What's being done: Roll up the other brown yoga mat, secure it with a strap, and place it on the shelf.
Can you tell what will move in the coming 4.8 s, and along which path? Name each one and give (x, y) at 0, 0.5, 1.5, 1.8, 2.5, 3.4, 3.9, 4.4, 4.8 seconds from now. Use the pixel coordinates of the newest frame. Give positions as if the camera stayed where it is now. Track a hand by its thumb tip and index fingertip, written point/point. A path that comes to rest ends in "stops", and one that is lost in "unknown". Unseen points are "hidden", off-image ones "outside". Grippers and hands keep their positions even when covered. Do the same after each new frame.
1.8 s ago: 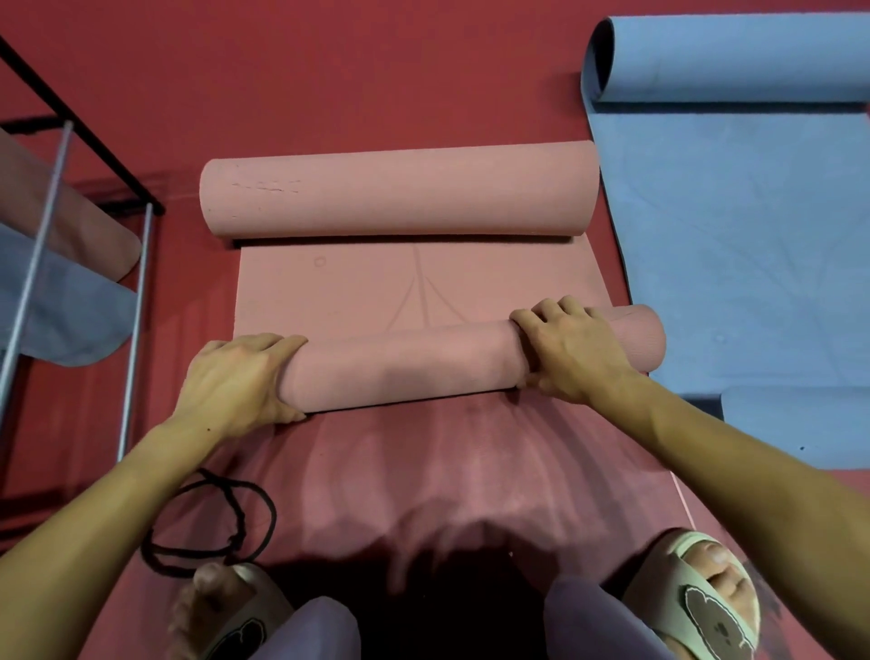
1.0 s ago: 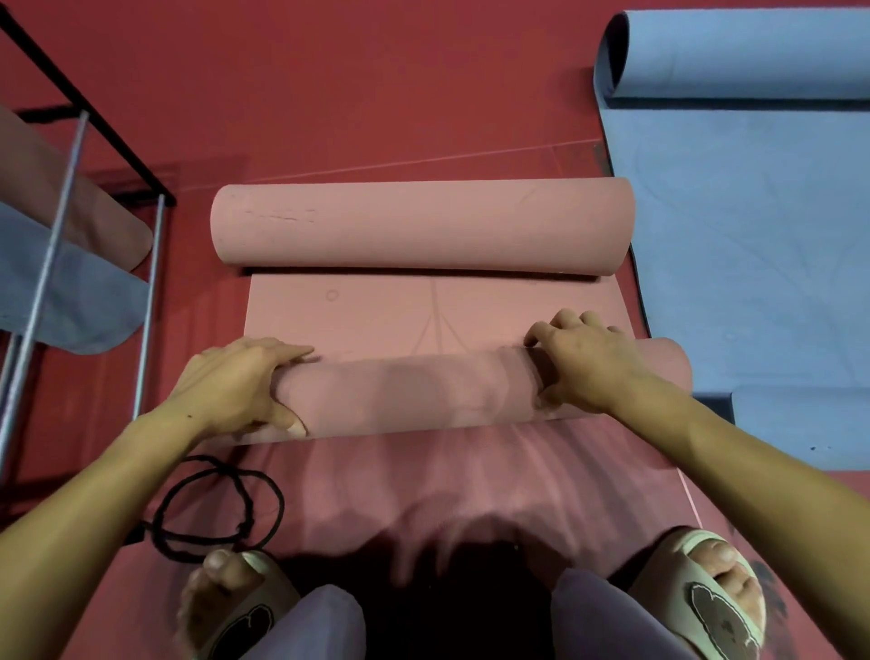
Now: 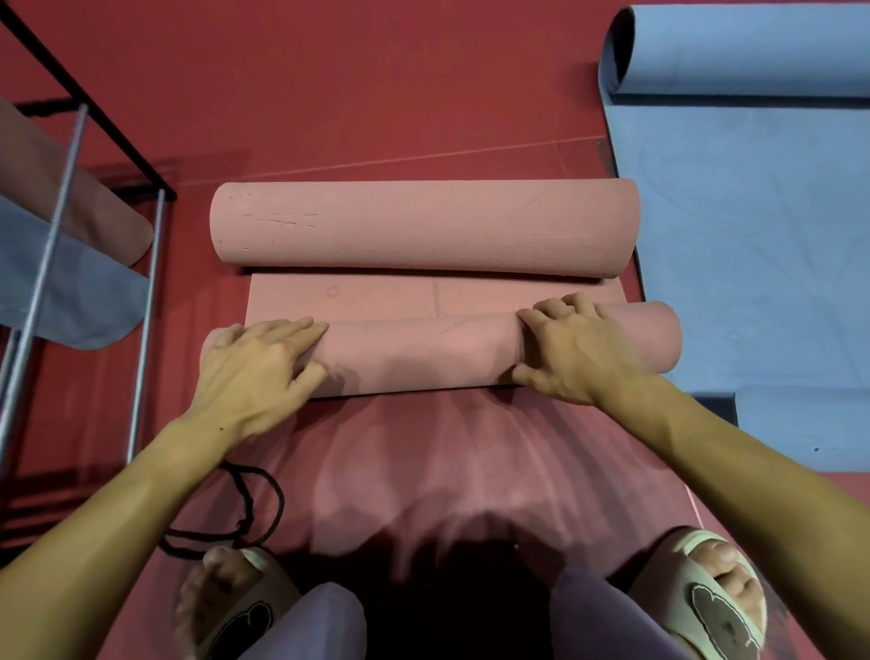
pinkish-brown yoga mat: (435, 324) (435, 316) (430, 317) (429, 363) (434, 353) (432, 331) (432, 322) (432, 324) (436, 374)
left hand: (321, 362)/(324, 323) (338, 386)/(314, 313) (320, 401)/(299, 326) (316, 441)/(314, 373) (310, 443)/(338, 366) (344, 365)/(353, 316) (367, 403)/(353, 303) (360, 404)/(353, 305) (355, 457)/(363, 362)
right hand: (507, 369)/(528, 323) (517, 383)/(536, 318) (537, 377)/(538, 304) (557, 427)/(536, 355) (558, 419)/(537, 321) (547, 329)/(543, 285) (530, 316)/(541, 307) (527, 393)/(525, 297) (545, 443)/(535, 367)

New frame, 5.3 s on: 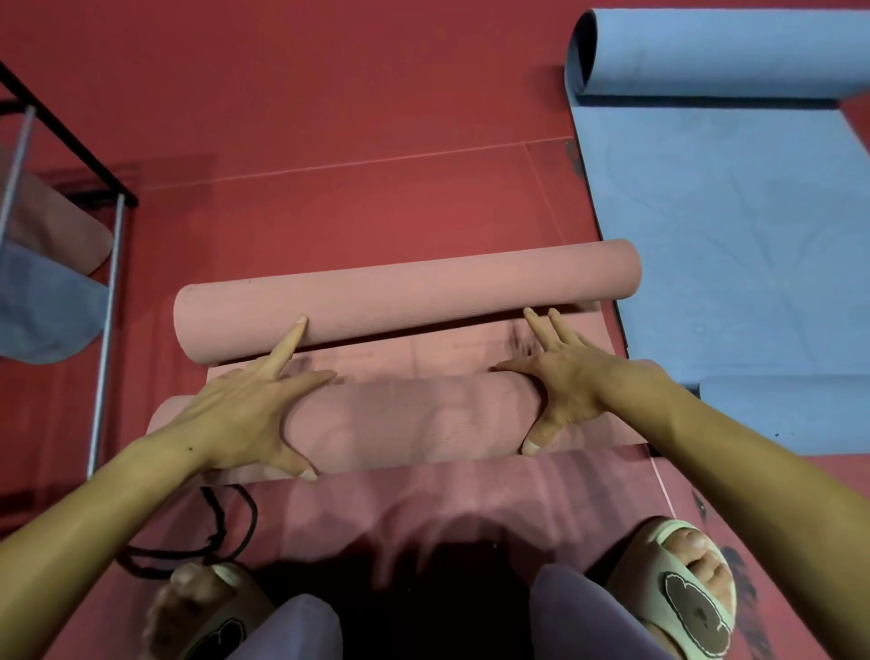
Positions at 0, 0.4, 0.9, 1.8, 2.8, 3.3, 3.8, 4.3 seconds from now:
pinkish-brown yoga mat: (411, 388) (402, 365) (405, 342) (405, 334) (407, 318) (407, 310) (409, 372) (407, 370)
left hand: (318, 488)/(350, 371) (321, 424)/(346, 347) (353, 425)/(339, 327) (346, 392)/(334, 309) (336, 394)/(327, 296) (328, 386)/(316, 290) (318, 436)/(331, 361) (316, 416)/(332, 313)
right hand: (526, 456)/(490, 357) (515, 394)/(496, 334) (509, 344)/(496, 318) (489, 384)/(506, 322) (483, 331)/(493, 294) (496, 368)/(489, 277) (510, 410)/(509, 340) (503, 396)/(491, 311)

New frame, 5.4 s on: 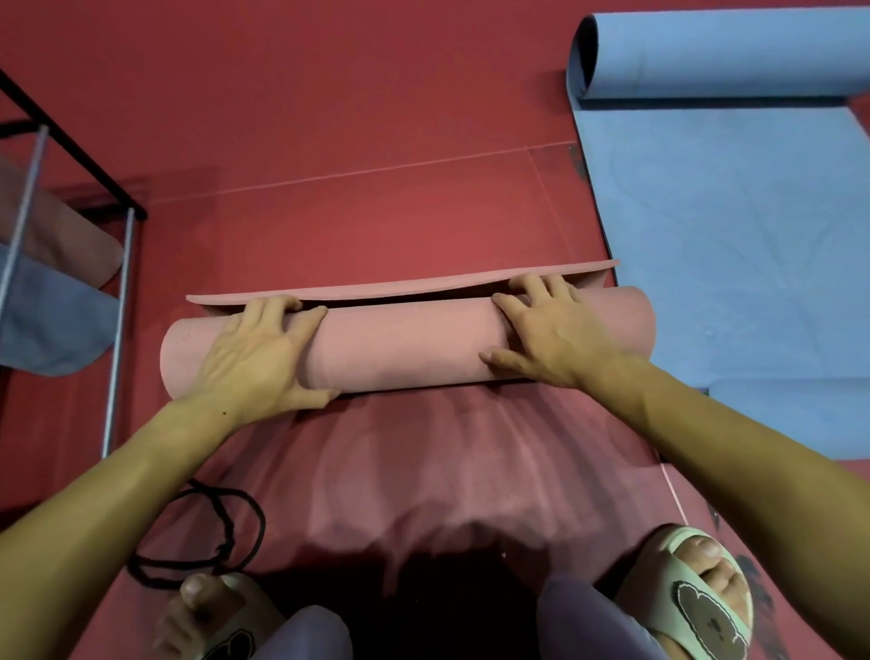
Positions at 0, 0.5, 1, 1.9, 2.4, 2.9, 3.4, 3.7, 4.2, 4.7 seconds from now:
pinkish-brown yoga mat: (408, 340) (406, 330) (410, 396) (409, 358) (407, 338) (463, 316) (521, 85) outside (464, 200) (327, 392)
left hand: (341, 398)/(316, 311) (317, 404)/(305, 307) (326, 457)/(339, 373) (402, 403)/(403, 311) (399, 394)/(406, 288) (432, 378)/(431, 262) (438, 236)/(392, 94) outside (390, 346)/(362, 50) (197, 527)/(181, 492)
right hand: (480, 354)/(506, 305) (513, 382)/(509, 286) (527, 432)/(516, 347) (507, 349)/(503, 309) (526, 361)/(545, 348) (578, 319)/(583, 320) (606, 59)/(664, 51) (419, 81)/outside (583, 226)/(527, 61) (413, 589)/(379, 373)

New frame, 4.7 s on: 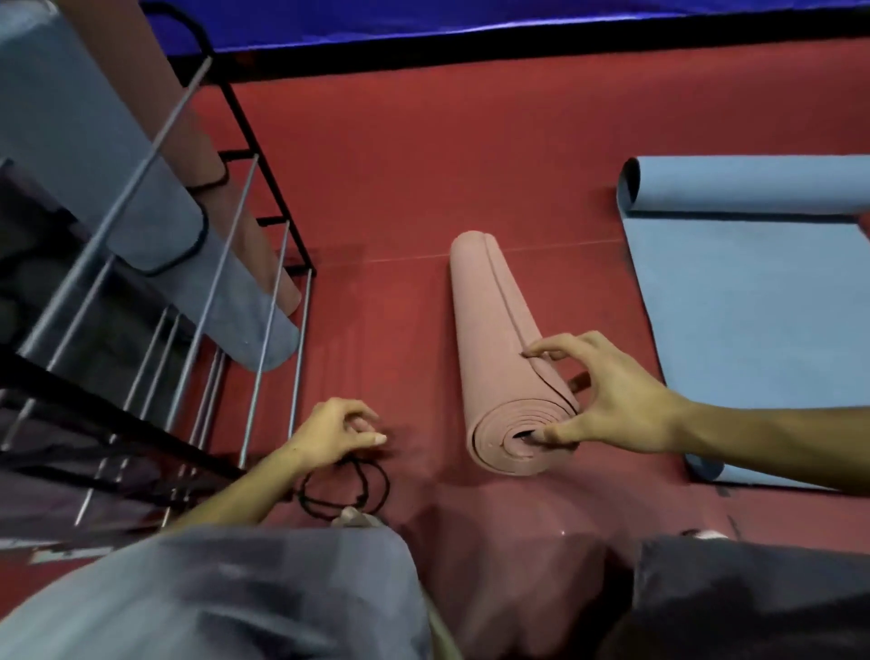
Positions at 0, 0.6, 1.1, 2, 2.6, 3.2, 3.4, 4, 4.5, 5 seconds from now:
pinkish-brown yoga mat: (503, 357) (476, 349) (494, 353) (542, 312) (533, 312) (528, 246) (530, 239) (520, 243) (500, 206) (497, 193)
knotted black elastic strap: (333, 484) (337, 475) (361, 405) (557, 169) (561, 198) (524, 157) (521, 170) (524, 245) (492, 255) (494, 258)
thin black elastic strap: (349, 490) (349, 490) (352, 478) stops
left hand: (390, 448)/(375, 432) (362, 480)/(354, 483) (346, 377)/(339, 378) (543, 176)/(540, 162) (545, 238)/(501, 216) (505, 231)/(428, 164) (528, 197)/(482, 145) (487, 239)/(451, 243) (478, 265)/(453, 271) (494, 268)/(449, 213)
right hand: (539, 443)/(524, 352) (508, 448)/(490, 365) (521, 425)/(499, 335) (560, 247)/(575, 183) (552, 245)/(611, 196) (578, 167)/(637, 217) (606, 160)/(625, 222) (611, 214)/(611, 240) (548, 230)/(546, 258) (531, 268)/(538, 226)

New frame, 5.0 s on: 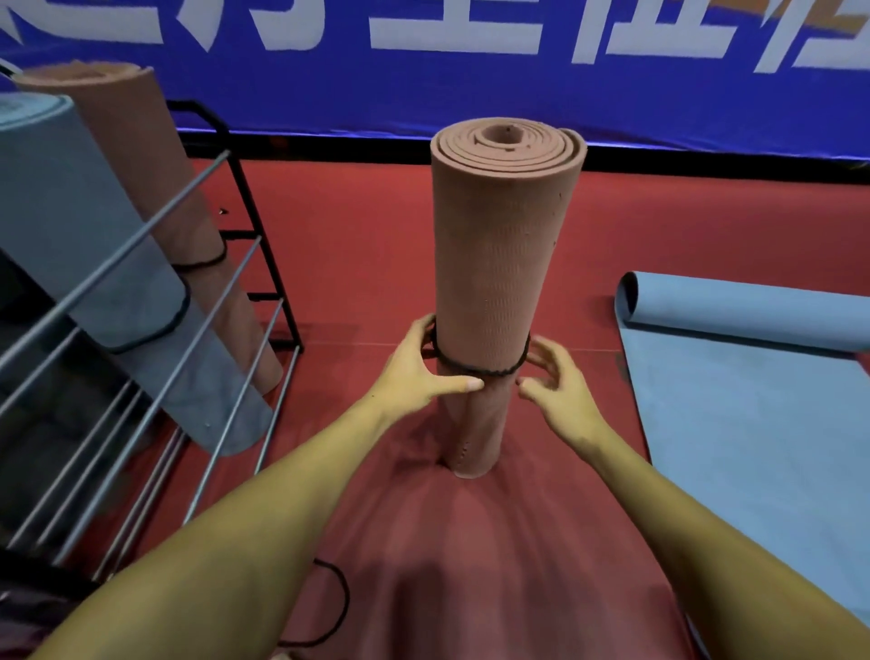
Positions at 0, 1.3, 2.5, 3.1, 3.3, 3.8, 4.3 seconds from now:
pinkish-brown yoga mat: (489, 306) hidden outside outside outside outside outside
knotted black elastic strap: (481, 370) hidden outside outside outside (4, 405) outside
right hand: (521, 387)/(531, 342) (33, 294)/(164, 112) outside outside outside outside outside/(70, 178)

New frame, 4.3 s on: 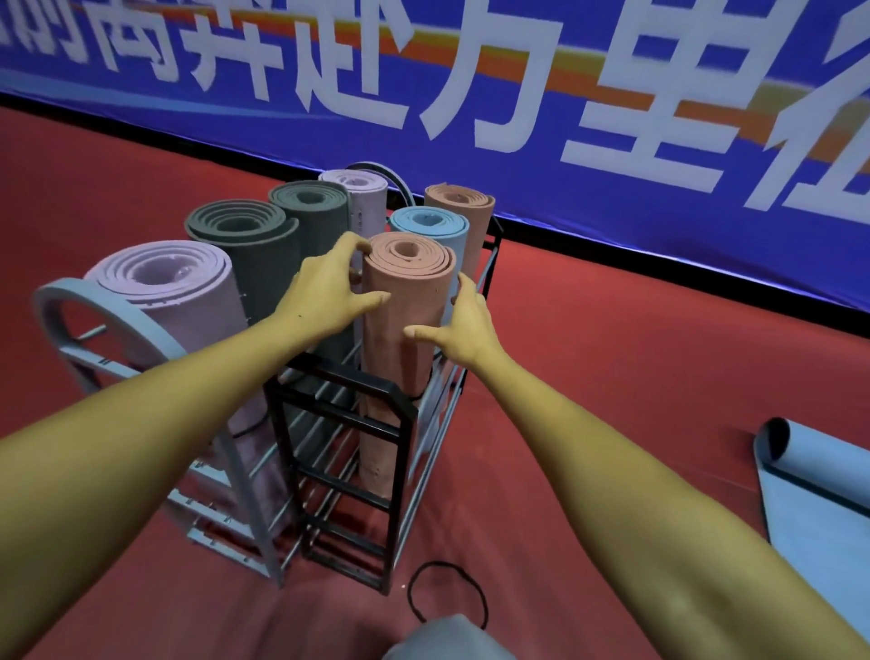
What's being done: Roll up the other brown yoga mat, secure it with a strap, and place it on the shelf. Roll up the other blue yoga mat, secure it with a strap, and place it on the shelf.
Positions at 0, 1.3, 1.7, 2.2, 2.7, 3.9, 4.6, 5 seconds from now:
blue yoga mat: (822, 524) (822, 524) (822, 524) outside outside (683, 498) (728, 527) (686, 525)
left hand: (389, 300)/(368, 251) outside outside (830, 659)/(808, 653) (646, 537)/(643, 536) (536, 453)/(526, 437) (595, 577)/(589, 544) (565, 643)/(555, 618)
right hand: (402, 332)/(462, 274) outside outside outside outside (754, 592)/(757, 580) outside/(685, 629) outside

